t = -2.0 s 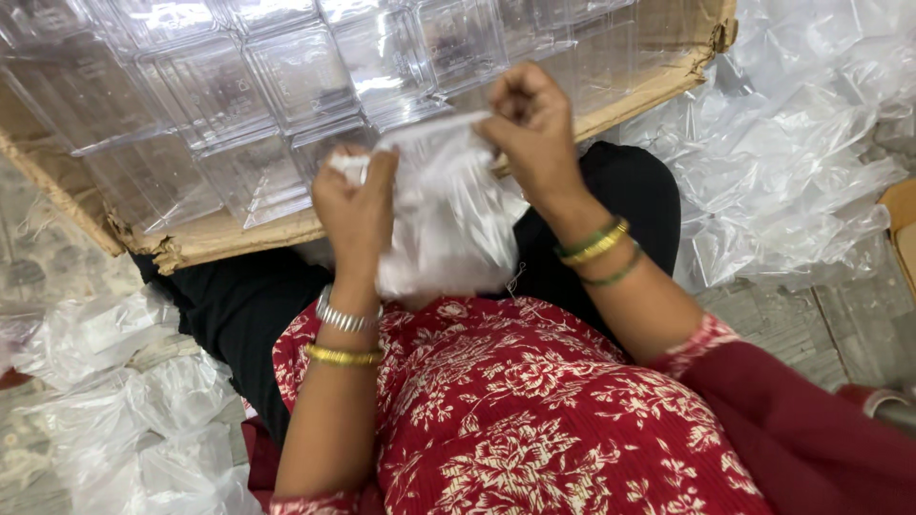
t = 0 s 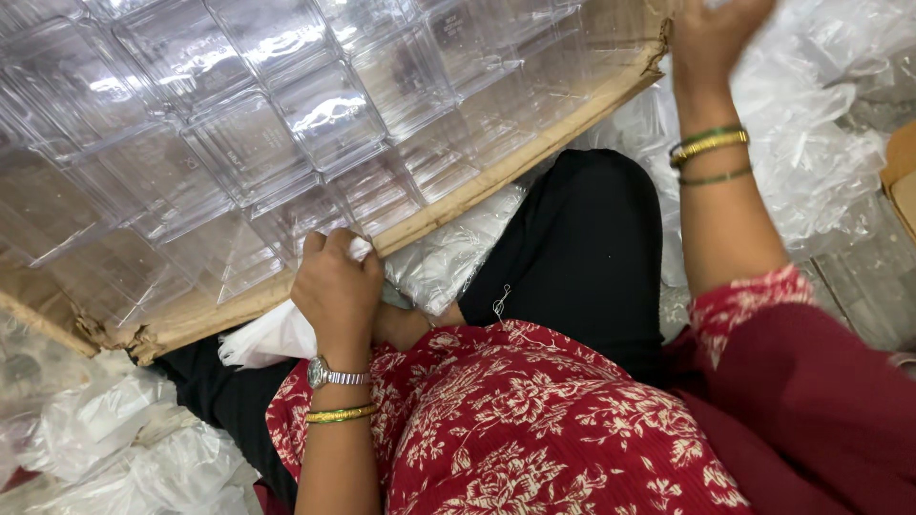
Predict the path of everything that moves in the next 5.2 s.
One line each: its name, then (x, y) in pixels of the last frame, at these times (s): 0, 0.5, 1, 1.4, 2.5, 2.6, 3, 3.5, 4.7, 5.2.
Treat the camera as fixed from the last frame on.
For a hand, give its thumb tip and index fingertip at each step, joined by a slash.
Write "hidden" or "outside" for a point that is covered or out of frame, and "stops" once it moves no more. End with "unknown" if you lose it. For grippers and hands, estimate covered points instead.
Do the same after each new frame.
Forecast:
bunch of thin white plastic bags: (279, 329) (281, 328) (282, 329) (278, 356) (270, 350) (269, 353) (323, 321) (393, 326) (381, 311) (301, 250)
translucent plastic bag: hidden hidden hidden hidden hidden hidden hidden hidden (450, 293) (388, 154)
clear plastic box: hidden hidden (650, 2) (377, 209) (365, 216) (365, 216) hidden hidden hidden hidden
left hand: (368, 252)/(352, 242) (376, 252)/(356, 242) (376, 254)/(357, 240) (317, 251)/(306, 235) (334, 242)/(309, 235) (333, 240)/(308, 235) (312, 267)/(277, 240) (364, 274)/(334, 240) (376, 231)/(387, 244) (321, 99)/(306, 100)

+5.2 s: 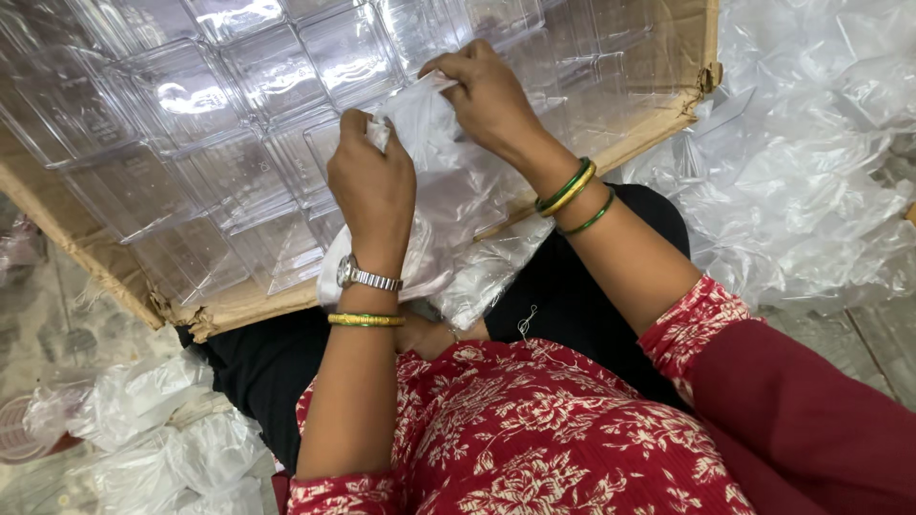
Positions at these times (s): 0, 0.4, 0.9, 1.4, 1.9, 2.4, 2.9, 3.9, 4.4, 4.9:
bunch of thin white plastic bags: (351, 250) (417, 262) (447, 351) (474, 346) (474, 337) (463, 339) (460, 330) (420, 327) (306, 273) (403, 305)
translucent plastic bag: (437, 172) (454, 199) (497, 287) (626, 239) (706, 210) hidden hidden hidden hidden hidden
translucent plastic bag: hidden hidden hidden hidden hidden hidden hidden (489, 294) (385, 184) (440, 233)
left hand: (386, 119)/(372, 119) (387, 132)/(391, 132) (445, 227)/(451, 237) (491, 284)/(470, 263) (469, 273)/(469, 271) (462, 298)/(456, 290) (446, 274)/(434, 276) (403, 266)/(407, 256) (309, 145)/(302, 147) (369, 207)/(374, 210)
right hand: (449, 82)/(428, 55) (485, 119)/(473, 90) (520, 208)/(490, 213) (690, 195)/(676, 185) (703, 215)/(738, 196) (669, 171)/(719, 127) (459, 311)/(457, 282) (513, 173)/(501, 183) (380, 110)/(367, 93) (470, 163)/(431, 142)

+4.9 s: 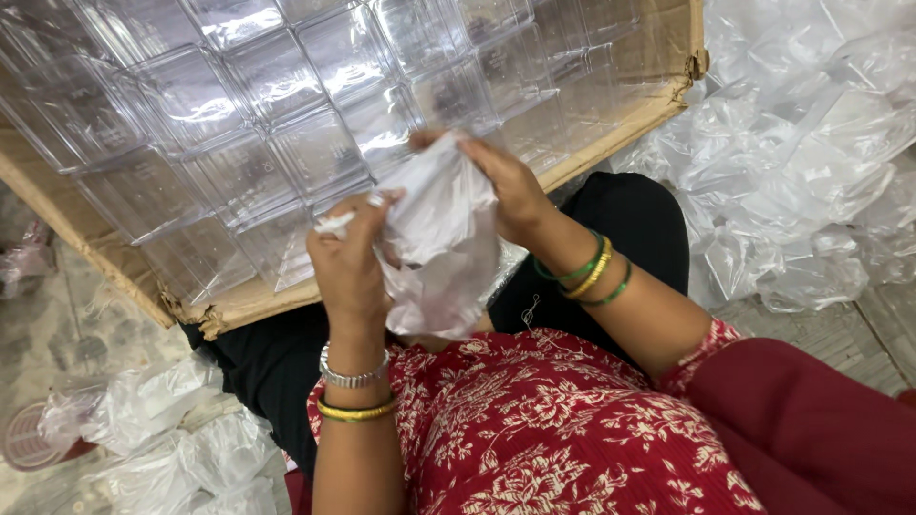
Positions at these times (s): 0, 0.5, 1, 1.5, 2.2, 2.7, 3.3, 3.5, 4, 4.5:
bunch of thin white plastic bags: (408, 293) (465, 333) (452, 292) (457, 299) (451, 319) (426, 324) (419, 332) (384, 308) (403, 317) (447, 328)
translucent plastic bag: (441, 222) (572, 298) (767, 179) hidden hidden hidden hidden hidden hidden hidden
translucent plastic bag: hidden hidden hidden hidden hidden (458, 318) (372, 242) (361, 200) (367, 240) (361, 291)
left hand: (372, 199)/(376, 202) (461, 248)/(457, 249) (426, 247)/(438, 236) (398, 249)/(433, 233) (441, 273)/(424, 257) (426, 276)/(417, 267) (334, 283)/(357, 249) (360, 234)/(351, 226) (352, 241)/(353, 231) (382, 269)/(379, 256)
right hand: (467, 151)/(430, 133) (597, 245)/(577, 243) (713, 182)/(745, 149) (485, 273)/(487, 257) (459, 265)/(468, 258) (462, 247)/(453, 240) (462, 192)/(461, 184) (426, 197)/(412, 165) (434, 220)/(419, 198) (448, 232)/(437, 211)

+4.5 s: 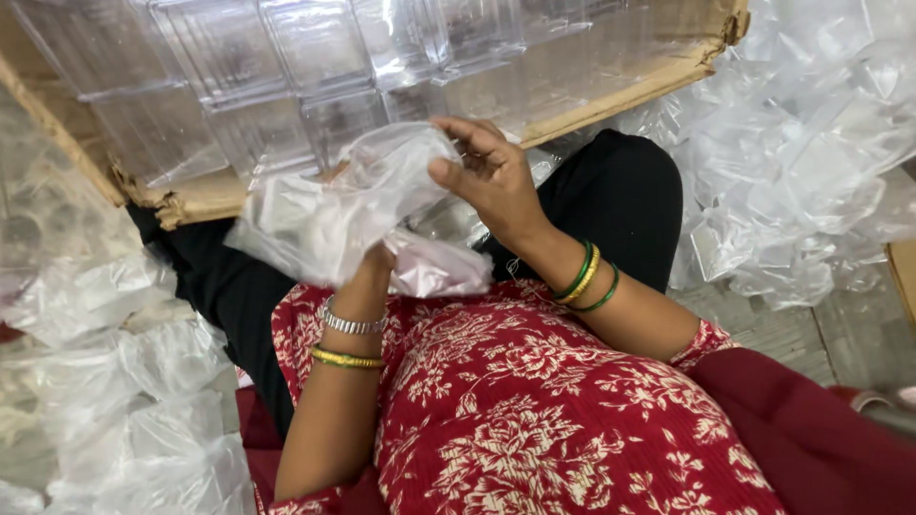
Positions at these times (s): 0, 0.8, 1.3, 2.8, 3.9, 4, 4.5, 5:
bunch of thin white plastic bags: (426, 266) (414, 279) (388, 262) (448, 248) (433, 201) (436, 211) (450, 215) (446, 252)
translucent plastic bag: (343, 207) (397, 204) (530, 315) hidden hidden hidden hidden hidden
translucent plastic bag: hidden hidden hidden hidden (495, 158) (484, 147) (496, 180) (581, 216)
left hand: (367, 192)/(365, 180) (353, 187)/(362, 179) (464, 194)/(449, 227) (446, 195)/(428, 187) (442, 121)/(432, 128) (429, 101)/(417, 104) (456, 135)/(460, 147) (457, 160)/(450, 170)
right hand: (452, 152)/(442, 129) (445, 165)/(443, 153) (544, 252)/(503, 258) (470, 191)/(465, 179) (526, 86)/(537, 62) (507, 81)/(508, 46) (545, 117)/(515, 91) (616, 171)/(595, 169)

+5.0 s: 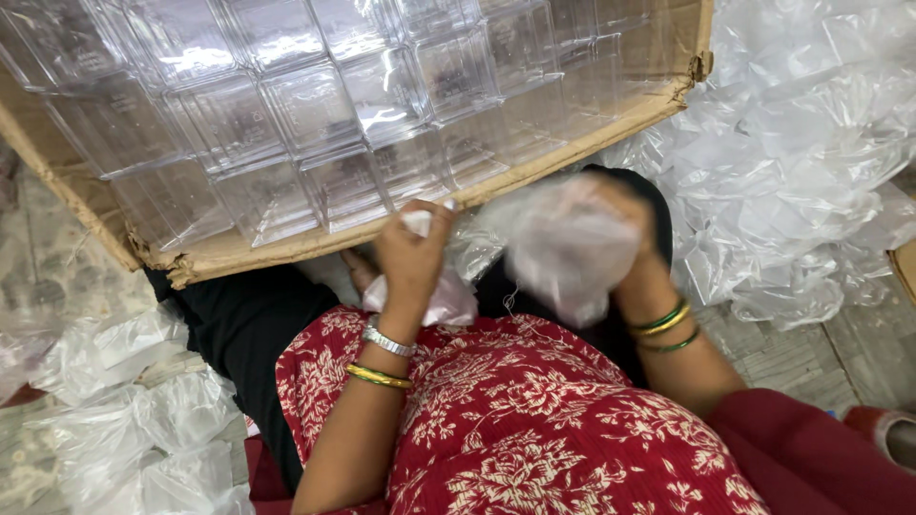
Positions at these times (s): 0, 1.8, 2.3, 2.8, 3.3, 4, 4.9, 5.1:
bunch of thin white plastic bags: (441, 293) (273, 291) (358, 265) (435, 280) (450, 304) (425, 303) (466, 267) (473, 285)
translucent plastic bag: hidden hidden hidden hidden hidden (475, 285) (522, 221) (528, 238)
clear plastic box: hidden (260, 13) (401, 167) hidden hidden hidden hidden hidden
left hand: (445, 206)/(440, 215) (378, 240)/(356, 226) (346, 239)/(313, 216) (428, 250)/(407, 214) (436, 249)/(427, 248) (426, 227)/(434, 243) (438, 172)/(440, 172) (454, 187)/(458, 203)
right hand: (600, 206)/(580, 205) (243, 46)/outside (413, 193)/(419, 124) (443, 249)/(434, 239) (454, 245)/(456, 238) (521, 194)/(506, 204) (518, 167)/(512, 130) (536, 177)/(522, 137)

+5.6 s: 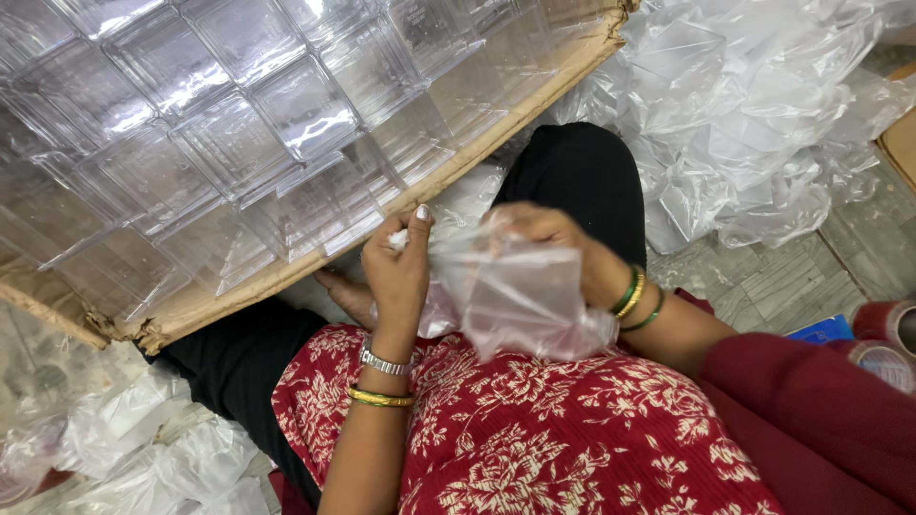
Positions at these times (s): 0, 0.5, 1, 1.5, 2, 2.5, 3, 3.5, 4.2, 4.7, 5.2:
bunch of thin white plastic bags: (437, 300) (444, 274) (438, 270) (412, 292) (420, 322) (416, 325) (352, 278) (399, 301) (441, 320) (398, 304) (296, 323)
translucent plastic bag: (522, 296) (727, 87) hidden hidden hidden hidden hidden hidden hidden hidden hidden
translucent plastic bag: hidden hidden hidden hidden (369, 328) (358, 325) (320, 220) (357, 244) (539, 279) (754, 40) hidden
left hand: (422, 210)/(428, 219) (417, 220)/(428, 214) (426, 228)/(416, 235) (378, 250)/(370, 253) (374, 254)/(373, 256) (329, 268)/(357, 272) (284, 199)/(279, 201) (308, 233)/(326, 232) (440, 234)/(444, 246) (369, 239)/(360, 235) (237, 261)/(225, 263)
right hand: (517, 215)/(499, 226) (722, 94)/(745, 81) (682, 74)/(691, 56) (431, 250)/(421, 244) (431, 235)/(431, 247) (398, 199)/(393, 218) (355, 149)/(341, 130) (399, 172)/(369, 161) (518, 224)/(504, 234) (756, 60)/(800, 34) outside

